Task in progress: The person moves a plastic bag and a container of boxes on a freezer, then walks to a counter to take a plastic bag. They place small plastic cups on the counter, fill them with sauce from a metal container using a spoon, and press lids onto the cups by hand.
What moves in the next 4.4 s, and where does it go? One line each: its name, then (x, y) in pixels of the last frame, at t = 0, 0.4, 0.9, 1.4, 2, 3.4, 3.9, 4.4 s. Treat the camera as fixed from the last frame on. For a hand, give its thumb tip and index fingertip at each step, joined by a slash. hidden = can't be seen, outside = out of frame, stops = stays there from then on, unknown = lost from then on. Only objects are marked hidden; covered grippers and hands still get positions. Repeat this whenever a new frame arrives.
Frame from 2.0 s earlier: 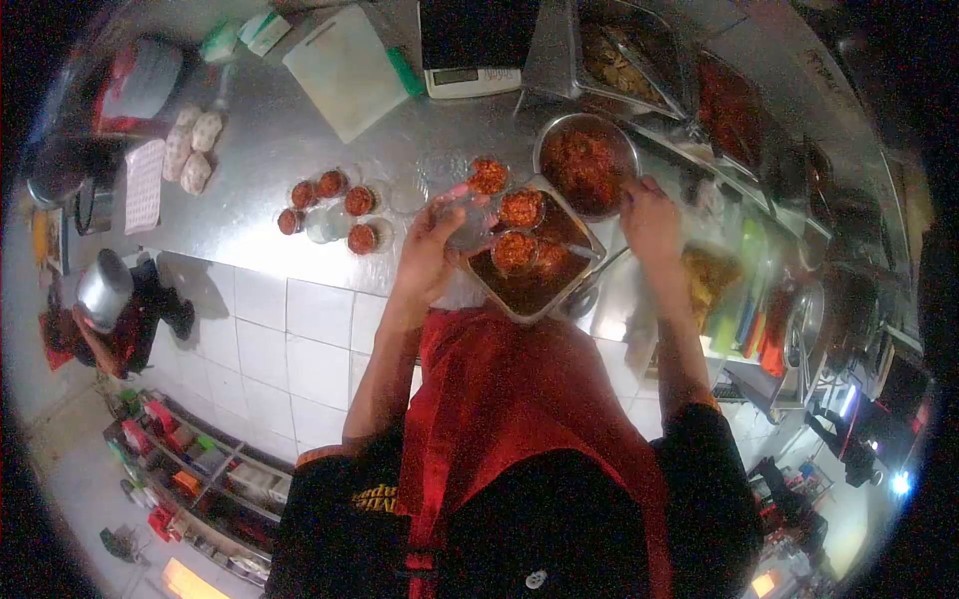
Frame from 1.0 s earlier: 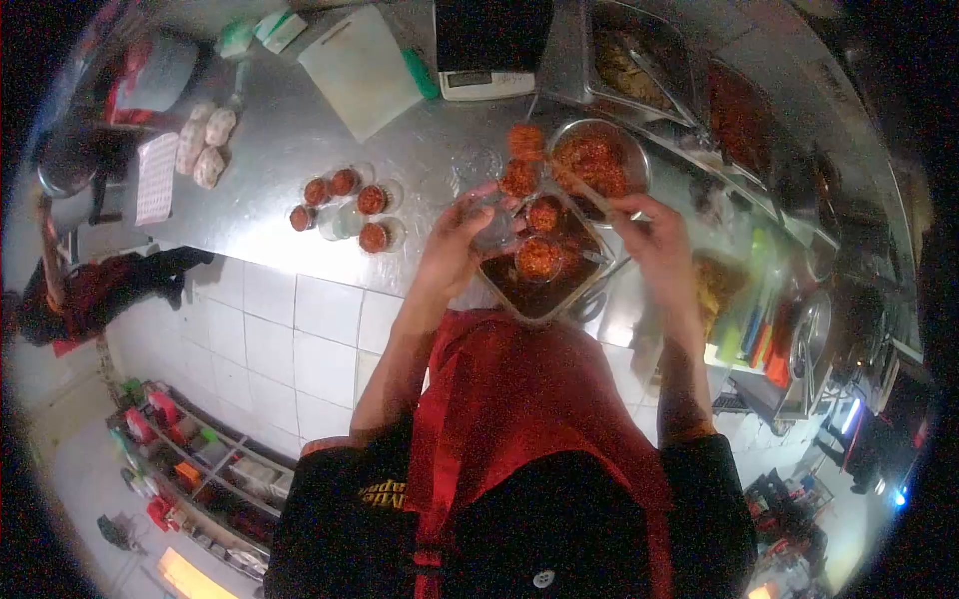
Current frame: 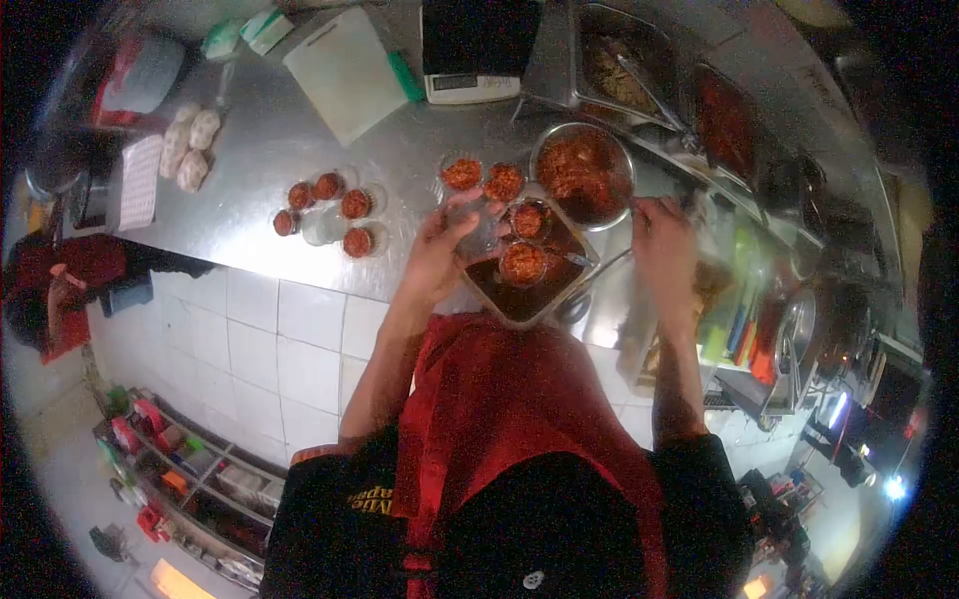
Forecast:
gold long-handled spoon: (617, 199) (592, 190) (558, 184) (514, 192) (508, 194) (622, 203) (471, 201) (470, 211)
right hand: (640, 208)/(638, 196) (616, 205)/(615, 198) (600, 220)/(599, 212) (563, 217)/(555, 206) (570, 230)/(554, 210) (646, 237)/(641, 226) (535, 237)/(524, 220) (550, 251)/(524, 227)

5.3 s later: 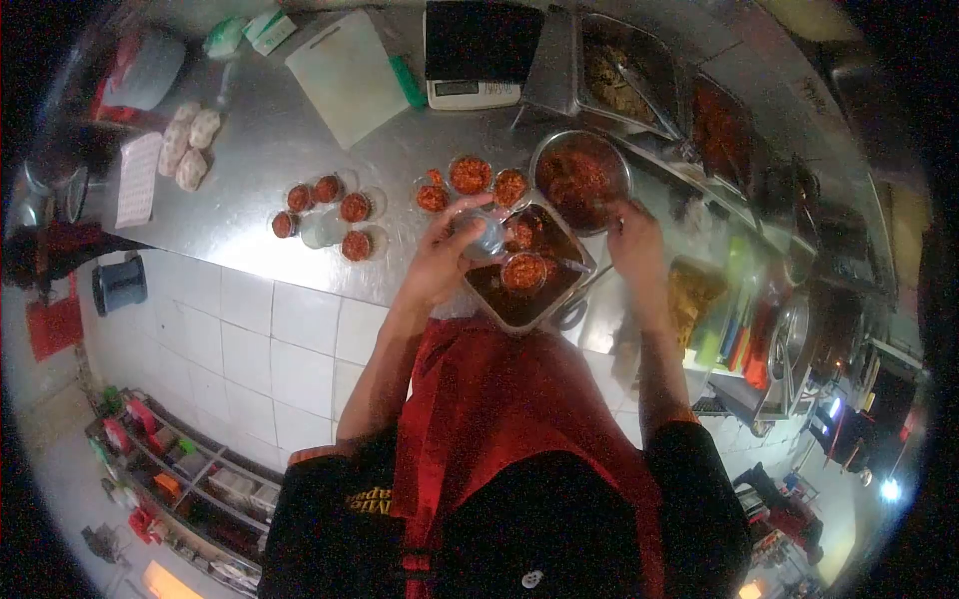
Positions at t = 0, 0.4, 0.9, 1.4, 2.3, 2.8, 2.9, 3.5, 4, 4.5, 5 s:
gold long-handled spoon: (605, 201) (610, 208) (463, 214) (481, 192) (536, 183) (595, 190) (585, 194) (550, 214) (557, 208) (604, 227) (610, 202)
stack of clear plastic cups: (479, 234) (478, 234) (479, 232) (480, 235) (480, 235) (476, 236) (476, 236) (477, 233) (475, 232) (469, 238) (447, 242)
left hand: (479, 218)/(486, 195) (482, 218)/(488, 194) (473, 227)/(482, 196) (481, 228)/(489, 195) (487, 224)/(495, 199) (478, 221)/(486, 196) (477, 221)/(485, 196) (477, 218)/(483, 195) (475, 217)/(482, 195) (468, 223)/(477, 198) (443, 226)/(450, 197)
right hand: (618, 214)/(616, 204) (634, 239)/(631, 226) (538, 251)/(519, 233) (553, 239)/(536, 222) (596, 226)/(591, 211) (619, 215)/(618, 202) (615, 216)/(615, 206) (604, 252)/(598, 238) (608, 249)/(602, 234) (620, 245)/(629, 227) (622, 231)/(622, 213)

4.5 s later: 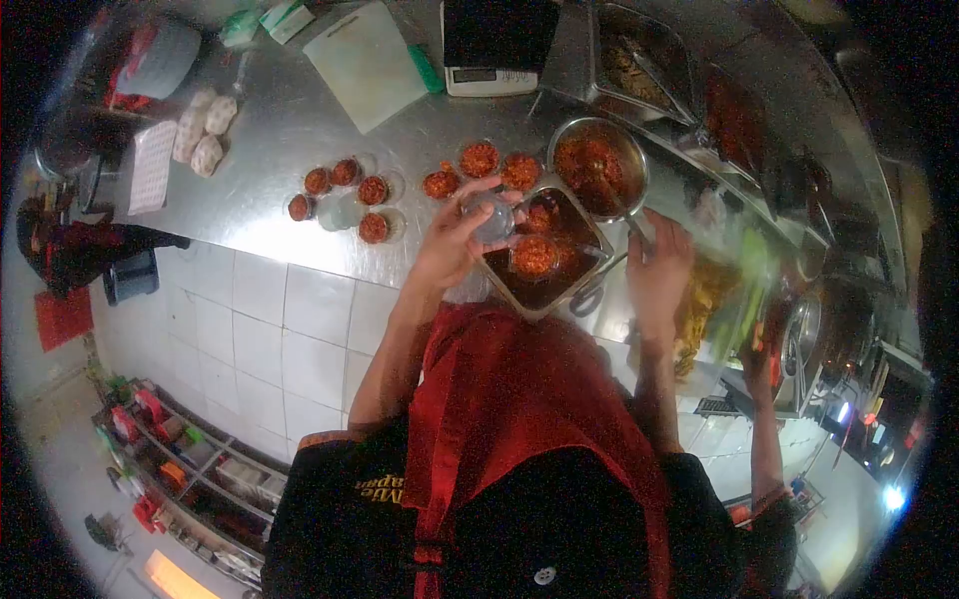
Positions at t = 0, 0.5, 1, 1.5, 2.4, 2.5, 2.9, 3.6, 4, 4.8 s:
gold long-handled spoon: (622, 210) (627, 187) (615, 198) (553, 230) (622, 187) (622, 182) (620, 188) (556, 238) (614, 199) hidden
stack of clear plastic cups: (489, 217) (464, 217) (460, 220) (458, 224) (458, 222) (456, 222) (458, 223) (458, 225) (463, 216) (279, 195)
left hand: (488, 202)/(496, 178) (463, 204)/(470, 177) (459, 203)/(466, 179) (454, 201)/(460, 178) (455, 205)/(459, 180) (454, 205)/(459, 180) (455, 205)/(461, 181) (453, 205)/(458, 183) (452, 205)/(457, 180) (244, 200)/(248, 178)
right hand: (637, 228)/(646, 211) (639, 216)/(639, 198) (647, 237)/(640, 221) (614, 265)/(602, 248) (634, 217)/(635, 199) (638, 212)/(639, 193) (644, 224)/(641, 205) (621, 275)/(608, 257) (641, 237)/(642, 217) (601, 221)/(620, 192)

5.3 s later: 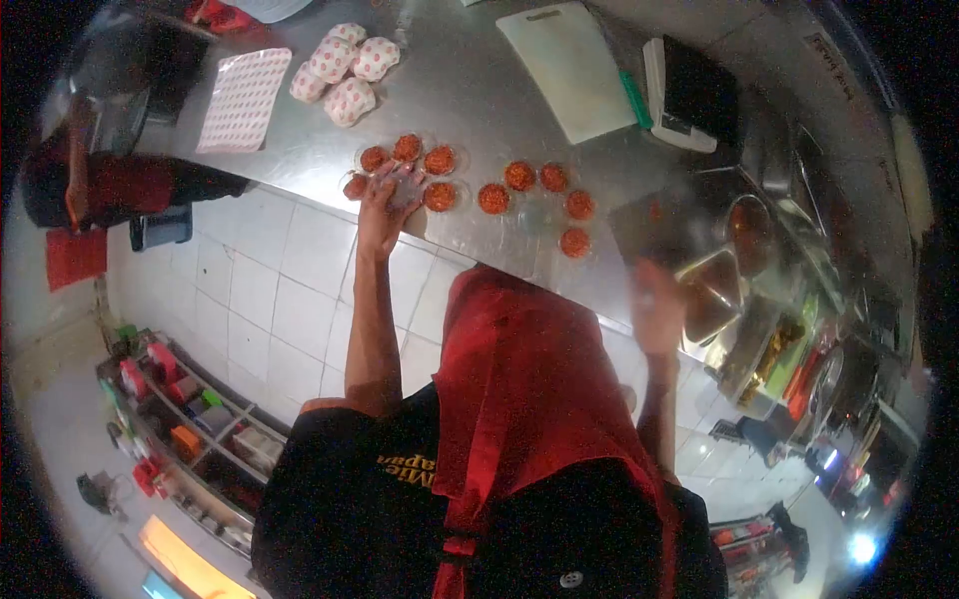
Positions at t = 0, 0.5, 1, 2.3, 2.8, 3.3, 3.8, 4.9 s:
stack of clear plastic cups: (399, 187) (390, 200) (371, 204) stops
small plastic sauce cup: (574, 241) (576, 242) (580, 249) (577, 265) (588, 269) (595, 276) (601, 269) (608, 276)
small plastic sauce cup: (578, 204) (578, 204) (578, 204) (578, 204) (578, 204) (578, 204) (578, 204) (688, 236)
clear plastic lid: hidden hidden hidden (572, 259) (590, 268) (597, 274) (603, 267) (609, 275)
left hand: (389, 177)/(393, 161) (384, 171)/(398, 177) (331, 185)/(343, 197) (570, 266)/(578, 240) (576, 272)/(581, 252) (588, 270)/(579, 265) (575, 277)/(558, 289) (618, 219)/(627, 222)
right hand: (637, 279)/(646, 257) (562, 254)/(590, 223) (572, 264)/(589, 232) (579, 279)/(589, 256) (604, 272)/(605, 265) (611, 276)/(611, 273) (613, 274)/(620, 262) (694, 268)/(707, 215)

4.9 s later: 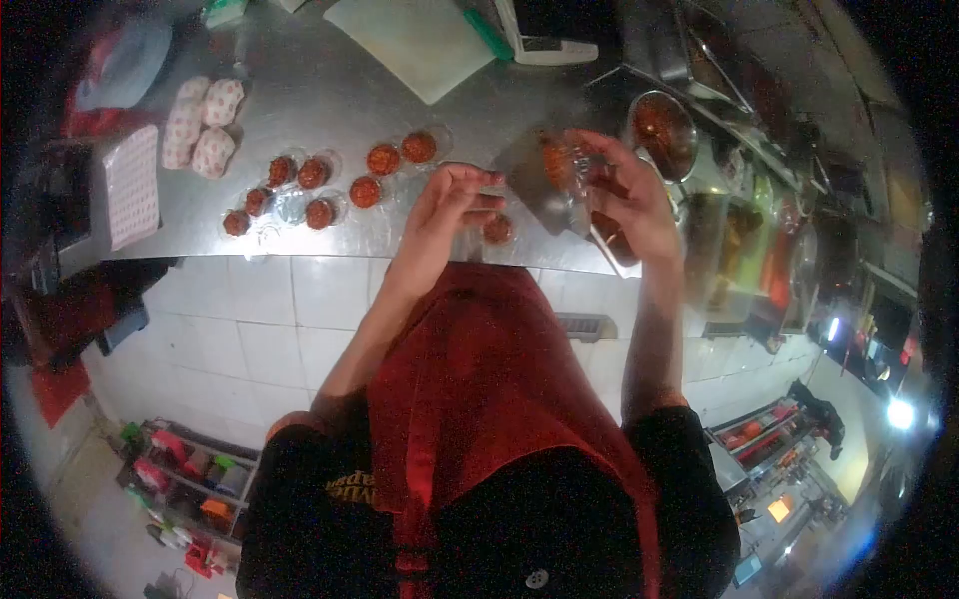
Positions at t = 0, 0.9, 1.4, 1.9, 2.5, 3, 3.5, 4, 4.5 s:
metal sauce spoon: hidden (637, 207) (626, 205) (610, 217) (637, 206) (622, 226) (615, 224) stops
small plastic sauce cup: (559, 162) (541, 187) (543, 181) (564, 185) (610, 199) (569, 198) (536, 201) (486, 176) (491, 176)
left hand: (460, 174)/(481, 172) (515, 181)/(536, 148) (521, 176)/(534, 148) (546, 182)/(557, 152) (592, 192)/(605, 163) (547, 203)/(565, 161) (516, 211)/(536, 167) (459, 205)/(470, 164) (464, 137)/(462, 132)
right hand: (577, 196)/(578, 129) (653, 215)/(648, 209) (634, 212)/(626, 204) (638, 231)/(636, 224) (674, 241)/(671, 219) (640, 239)/(640, 227) (564, 212)/(560, 188) (511, 169)/(509, 154) (493, 160)/(496, 148)

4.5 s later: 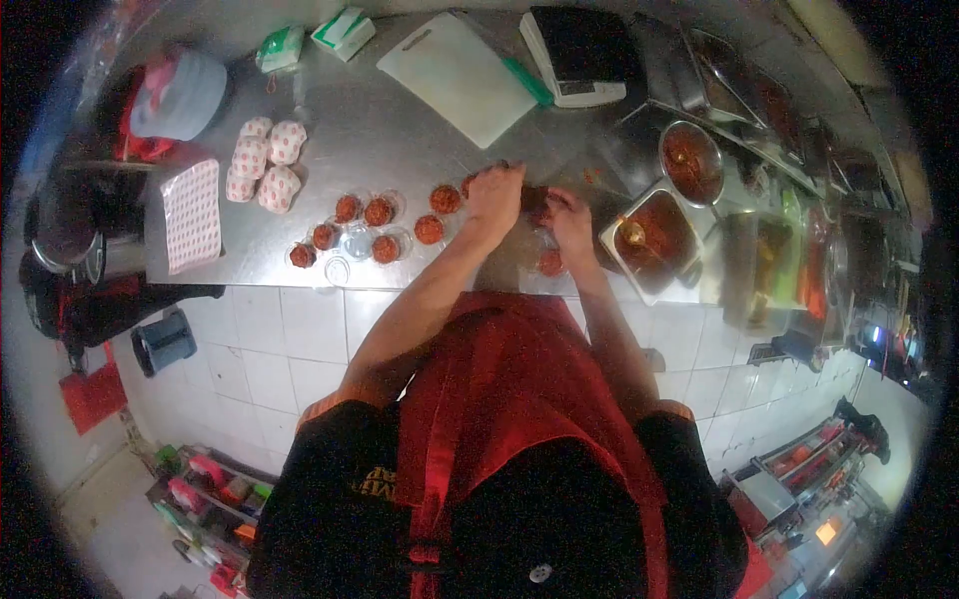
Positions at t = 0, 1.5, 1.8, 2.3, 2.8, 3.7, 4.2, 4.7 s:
small plastic sauce cup: (542, 213) (540, 172) stops
small plastic sauce cup: (472, 186) (472, 186) (473, 188) (508, 224) (506, 219) (519, 213) hidden hidden
small plastic sauce cup: (445, 198) (445, 198) (445, 198) (445, 198) (445, 198) (445, 198) (465, 196) (496, 190)
left hand: (517, 178)/(514, 173) (475, 201)/(453, 204) (461, 270)/(441, 243) (488, 238)/(491, 223) (488, 216)/(493, 196) (473, 265)/(452, 253) (473, 271)/(453, 242) (477, 239)/(487, 214)
right hand: (543, 198)/(546, 187) (544, 197)/(551, 186) (488, 196)/(466, 166) (515, 234)/(507, 196) (521, 215)/(523, 205) (518, 202)/(515, 184) (477, 181)/(460, 172) (512, 178)/(503, 166)

